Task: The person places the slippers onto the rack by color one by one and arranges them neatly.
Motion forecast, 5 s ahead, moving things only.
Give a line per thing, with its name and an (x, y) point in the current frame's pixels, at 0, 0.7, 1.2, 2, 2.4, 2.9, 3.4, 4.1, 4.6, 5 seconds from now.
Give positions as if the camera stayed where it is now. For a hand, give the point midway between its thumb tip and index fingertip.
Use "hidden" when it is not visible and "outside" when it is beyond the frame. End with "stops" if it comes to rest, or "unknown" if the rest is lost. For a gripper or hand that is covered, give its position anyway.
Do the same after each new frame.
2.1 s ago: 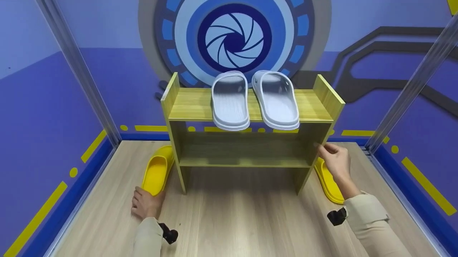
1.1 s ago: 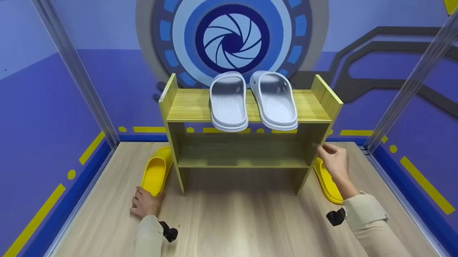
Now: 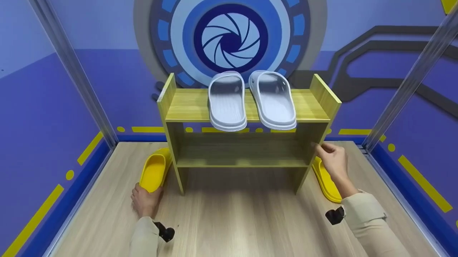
yellow slipper: (155, 169) (151, 167) (144, 170) (135, 177) (134, 183) (137, 191) (152, 194) (180, 194) (196, 186) (206, 176)
left hand: (153, 189) (146, 185) (135, 186) (121, 190) (116, 192) (114, 198) (130, 196) (155, 192) (170, 187) (179, 180)

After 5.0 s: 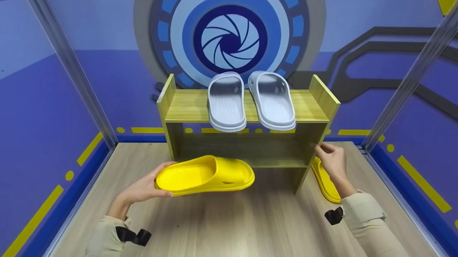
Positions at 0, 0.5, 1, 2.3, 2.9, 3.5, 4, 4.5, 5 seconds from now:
yellow slipper: (205, 176) (208, 169) (212, 165) (215, 159) (219, 155) (222, 153) stops
left hand: (179, 180) (186, 177) (191, 178) (205, 180) (215, 177) (220, 173) (220, 172) (183, 155) (170, 141)

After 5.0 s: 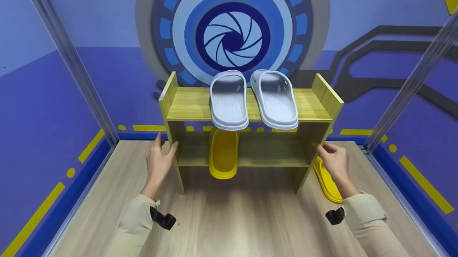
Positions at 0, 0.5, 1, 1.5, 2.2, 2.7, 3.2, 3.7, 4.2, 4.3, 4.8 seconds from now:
right hand: (317, 146) (318, 146) (317, 145) (317, 146) (332, 162) (341, 176) (342, 187) (338, 190) stops

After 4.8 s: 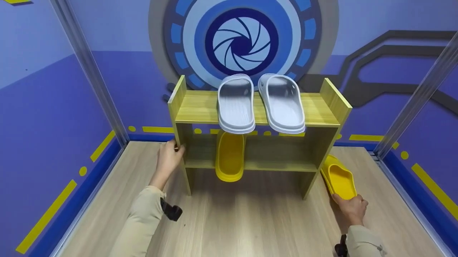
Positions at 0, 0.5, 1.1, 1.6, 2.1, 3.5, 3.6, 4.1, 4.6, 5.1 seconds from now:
yellow slipper: (339, 178) (341, 178) (338, 181) (342, 183) (346, 188) (329, 206) (323, 205) (304, 195) (300, 175) (294, 165)
right hand: (348, 198) (353, 194) (353, 196) (362, 196) (371, 195) (358, 203) (352, 201) (338, 194) (334, 185) (323, 179)

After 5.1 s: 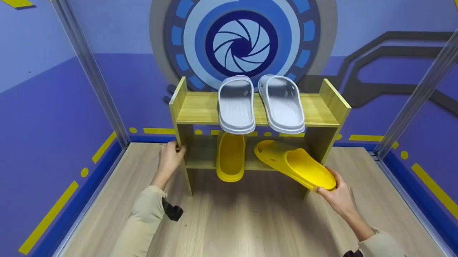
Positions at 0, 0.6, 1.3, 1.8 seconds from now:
yellow slipper: (294, 164) (290, 159) (279, 156) (274, 155)
right hand: (323, 179) (310, 176) (292, 178) (284, 177)

